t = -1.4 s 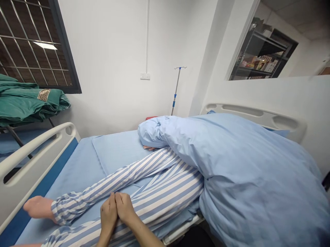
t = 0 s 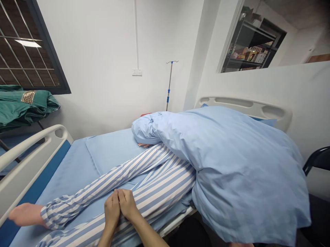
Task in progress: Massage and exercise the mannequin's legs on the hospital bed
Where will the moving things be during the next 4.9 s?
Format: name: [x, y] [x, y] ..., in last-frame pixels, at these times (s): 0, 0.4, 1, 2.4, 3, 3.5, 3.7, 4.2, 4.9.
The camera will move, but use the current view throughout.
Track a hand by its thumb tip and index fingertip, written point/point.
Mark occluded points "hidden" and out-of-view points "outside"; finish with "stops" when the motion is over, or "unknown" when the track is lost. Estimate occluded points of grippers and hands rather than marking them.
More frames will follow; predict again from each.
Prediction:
left hand: [118, 190]/[121, 198] [122, 183]/[122, 195] [129, 190]/[131, 190] unknown
right hand: [121, 189]/[116, 201] [128, 184]/[125, 196] [131, 183]/[127, 194] [140, 179]/[140, 190] [144, 176]/[144, 186] [146, 176]/[146, 186] [149, 175]/[148, 185] [152, 172]/[150, 182] [159, 172]/[157, 180]

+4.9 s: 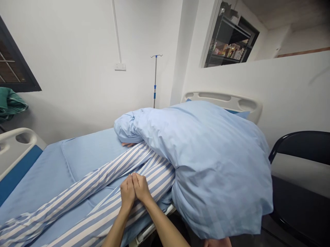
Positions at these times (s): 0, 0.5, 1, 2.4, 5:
left hand: [131, 174]/[135, 183] [133, 172]/[137, 180] [138, 173]/[142, 180] [151, 161]/[152, 168] unknown
right hand: [134, 173]/[132, 182] [136, 170]/[134, 180] [140, 168]/[139, 177] [153, 160]/[152, 167] outside

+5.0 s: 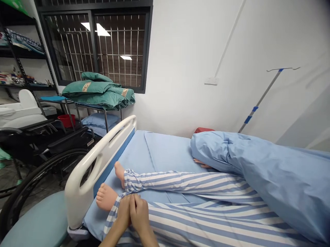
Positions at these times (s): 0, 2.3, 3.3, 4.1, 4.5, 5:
right hand: [133, 195]/[131, 205] [150, 191]/[145, 197] [158, 190]/[153, 199] [166, 190]/[163, 201] [167, 190]/[163, 200] [175, 192]/[170, 202]

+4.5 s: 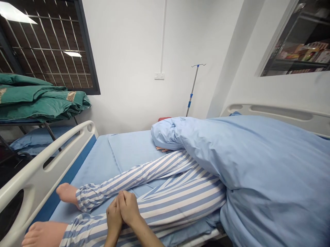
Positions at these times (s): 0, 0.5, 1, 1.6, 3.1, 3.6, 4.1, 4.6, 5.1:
left hand: [121, 195]/[124, 199] [126, 188]/[125, 200] [129, 192]/[131, 200] [136, 189]/[137, 198] [148, 186]/[149, 197] [153, 191]/[153, 199] [161, 184]/[162, 194] [164, 188]/[165, 198] [172, 181]/[175, 191]
right hand: [122, 192]/[120, 203] [130, 190]/[127, 202] [131, 189]/[128, 199] [138, 190]/[134, 201] [152, 185]/[150, 195] [156, 187]/[154, 198] [166, 183]/[164, 193] [167, 183]/[167, 194] [177, 181]/[175, 190]

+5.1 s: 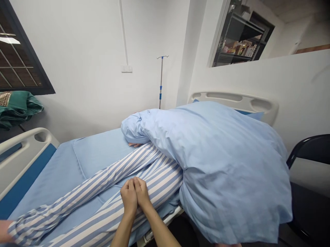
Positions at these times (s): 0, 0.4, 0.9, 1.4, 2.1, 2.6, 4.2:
left hand: [131, 179]/[134, 188] [135, 182]/[138, 190] [138, 174]/[142, 183] [141, 172]/[145, 181] [152, 163]/[154, 173] [153, 167]/[157, 172] [114, 187]/[117, 197]
right hand: [135, 177]/[134, 187] [135, 178]/[136, 187] [142, 173]/[142, 184] [146, 170]/[146, 180] [157, 165]/[156, 174] [155, 165]/[156, 173] [167, 161]/[167, 165]

